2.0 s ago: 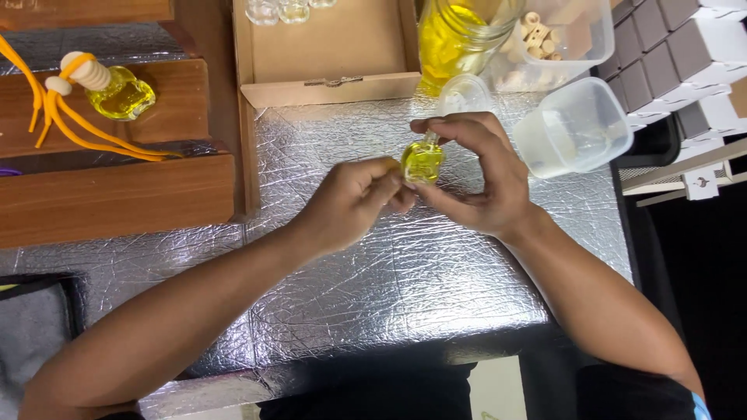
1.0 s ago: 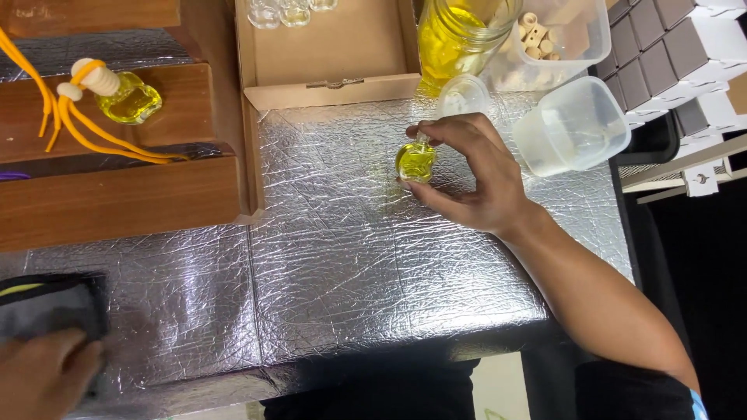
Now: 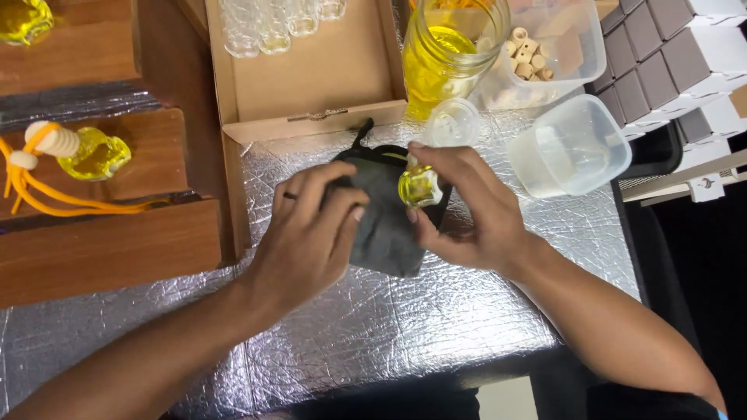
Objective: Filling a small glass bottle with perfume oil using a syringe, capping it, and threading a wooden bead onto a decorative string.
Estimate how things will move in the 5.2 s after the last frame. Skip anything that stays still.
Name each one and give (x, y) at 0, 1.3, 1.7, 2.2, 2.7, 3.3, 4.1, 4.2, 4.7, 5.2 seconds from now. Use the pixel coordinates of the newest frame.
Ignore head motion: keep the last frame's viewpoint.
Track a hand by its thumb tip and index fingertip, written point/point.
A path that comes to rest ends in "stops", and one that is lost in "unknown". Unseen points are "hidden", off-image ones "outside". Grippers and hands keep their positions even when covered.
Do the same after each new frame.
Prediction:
small glass bottle of yellow oil: (418, 186) (377, 207) (377, 205) (378, 211) (392, 180) (375, 205) (371, 201) (367, 195) (377, 211) (380, 219)
grey and yellow cloth with black trim: (385, 216) (366, 240) (361, 237) (361, 240) (364, 235) (358, 244) (358, 242) (359, 243) (364, 241) (364, 247)
left hand: (357, 215)/(362, 209) (353, 209)/(361, 206) (351, 204)/(356, 204) (352, 208)/(361, 204) (345, 196)/(348, 192) (373, 239)/(379, 217) (358, 216)/(369, 215) (363, 223)/(372, 208) (355, 217)/(372, 206) (375, 234)/(370, 216)
right hand: (409, 207)/(419, 154) (384, 236)/(369, 194) (387, 228)/(381, 195) (387, 237)/(378, 193) (412, 179)/(396, 185) (398, 204)/(392, 197) (386, 226)/(390, 218) (394, 213)/(393, 188) (395, 213)/(392, 195) (388, 214)/(399, 221)

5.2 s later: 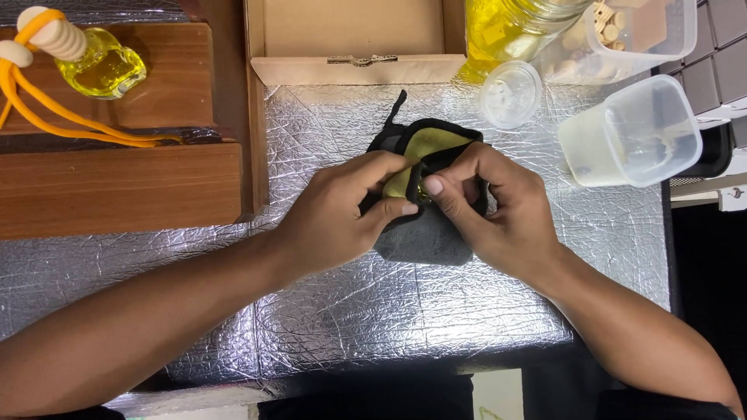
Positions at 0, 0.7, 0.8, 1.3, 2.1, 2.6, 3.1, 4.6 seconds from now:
small glass bottle of yellow oil: (423, 189) (418, 191) (417, 190) (416, 190) (417, 191) (419, 199) (423, 194) (456, 129)
grey and yellow cloth with black trim: (426, 216) (425, 216) (424, 215) (423, 216) (427, 220) (421, 220) (417, 216) (422, 257)
left hand: (415, 205)/(411, 184) (399, 182)/(415, 178) (398, 185)/(414, 181) (398, 189)/(416, 181) (413, 219)/(423, 188) (402, 192)/(414, 190) (405, 195)/(413, 177) (438, 282)/(414, 284)
right hand: (433, 184)/(443, 193) (428, 188)/(440, 198) (428, 190)/(437, 194) (428, 205)/(424, 187) (443, 204)/(423, 193) (421, 212)/(422, 192) (421, 209)/(423, 181) (470, 132)/(478, 128)

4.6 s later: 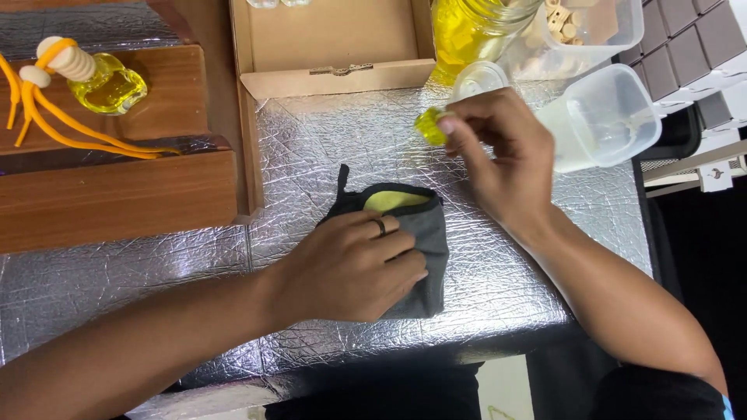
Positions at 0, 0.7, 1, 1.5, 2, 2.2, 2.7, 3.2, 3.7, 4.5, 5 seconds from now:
small glass bottle of yellow oil: (432, 126) (398, 120) stops
grey and yellow cloth with black trim: (403, 239) (386, 262) (370, 288) (224, 345) (117, 338) (30, 300) stops
ribbed wooden bead cap: hidden hidden hidden hidden hidden hidden hidden hidden hidden (453, 145) (414, 176)
empty-looking clear plastic tub: (600, 119) (600, 119) (600, 119) (571, 114) (578, 107) stops
left hand: (423, 265)/(402, 270) (421, 296)/(457, 251) (396, 314)/(431, 264) (254, 365)/(255, 326) (125, 332)/(110, 349) (190, 319)/(185, 320) (431, 242)/(444, 249) (476, 219)/(474, 222) (466, 225)/(480, 213) (409, 187)/(415, 154) (413, 188)/(418, 151)
right hand: (440, 125)/(447, 122) (410, 129)/(412, 96) (491, 97)/(489, 85) (551, 112)/(624, 84) (633, 36)/(680, 41) (683, 8)/(695, 33) outside/(683, 26) (616, 5)/outside (580, 15)/(577, 22) (473, 126)/(451, 145) (421, 172)/(413, 183)

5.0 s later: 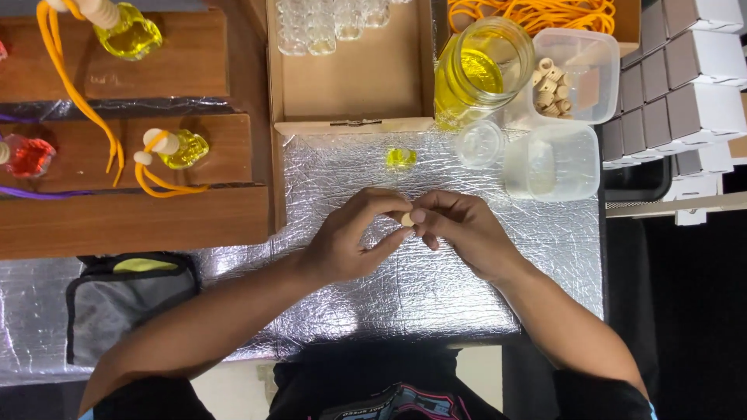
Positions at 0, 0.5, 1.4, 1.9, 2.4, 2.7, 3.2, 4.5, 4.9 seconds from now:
ribbed wooden bead cap: (406, 218) (403, 215) (402, 210) (406, 199) (406, 200) (409, 200) (405, 200) (399, 198) (399, 206)
left hand: (404, 229)/(409, 205) (398, 217)/(405, 204) (400, 214)/(401, 204) (391, 203)/(402, 192) (393, 206)/(404, 197) (396, 208)/(407, 202) (398, 208)/(405, 195) (399, 205)/(399, 185) (402, 215)/(401, 197)
right hand: (413, 213)/(407, 217) (413, 212)/(409, 217) (411, 216)/(407, 219) (412, 215)/(416, 204) (410, 215)/(418, 200) (408, 215)/(411, 188) (410, 216)/(406, 193) (426, 210)/(415, 206) (550, 151)/(548, 139)

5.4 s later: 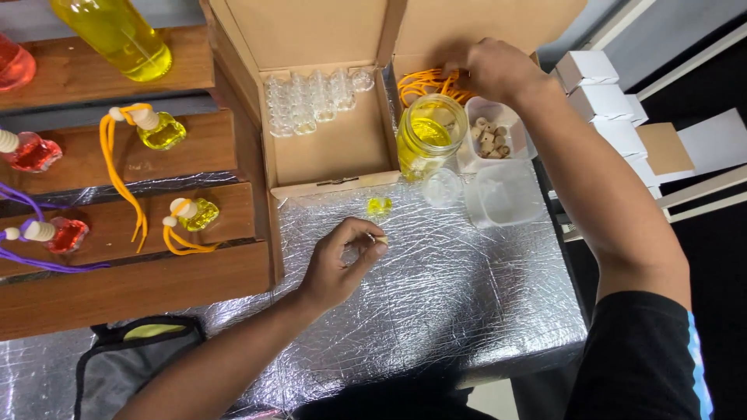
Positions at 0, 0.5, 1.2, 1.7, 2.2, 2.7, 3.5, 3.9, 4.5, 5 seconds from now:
orange string: hidden hidden (429, 270) (405, 298) (407, 304) (408, 282) (400, 267) (398, 267) (400, 281) (405, 302)
left hand: (382, 249)/(381, 237) (387, 253)/(382, 238) (372, 234)/(367, 224) (382, 245)/(386, 213) (379, 244)/(389, 233) (371, 235)/(379, 221) (378, 243)/(384, 228) (382, 247)/(384, 229) (382, 246)/(382, 226) (384, 249)/(380, 232)
right hand: (459, 78)/(444, 72) (467, 104)/(489, 116) (386, 353)/(369, 357) (393, 247)/(401, 262) (392, 249)/(387, 241) (399, 241)/(396, 231) (402, 243)/(402, 239) (400, 247)/(400, 242) (396, 237)/(397, 235) (388, 242)/(381, 243)

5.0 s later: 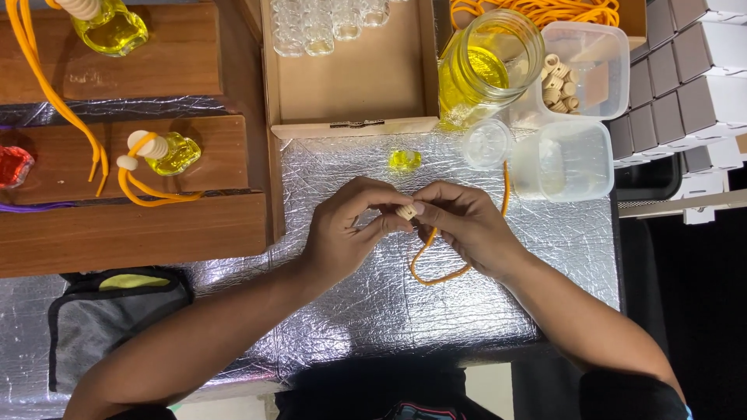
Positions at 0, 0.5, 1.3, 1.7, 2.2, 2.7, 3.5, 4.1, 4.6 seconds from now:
ribbed wooden bead cap: (405, 211) (405, 197) (410, 207) (416, 205) (414, 207) (424, 199) (439, 189) (427, 201) (424, 201)
orange string: (425, 281) (426, 272) (426, 280) (427, 274) (428, 274) (429, 265) (438, 246) stops
left hand: (408, 218)/(406, 198) (403, 205)/(400, 185) (398, 203)/(398, 201) (391, 201)/(393, 203) (396, 204)/(401, 196) (394, 198)/(410, 187) (403, 221)/(425, 179) (392, 213)/(414, 182) (402, 211)/(412, 195)
right hand: (412, 208)/(402, 207) (420, 198)/(412, 190) (411, 218)/(409, 190) (418, 211)/(414, 190) (417, 213)/(412, 192) (425, 204)/(424, 184) (440, 195)/(443, 173) (430, 207)/(428, 185) (428, 206)/(425, 187)

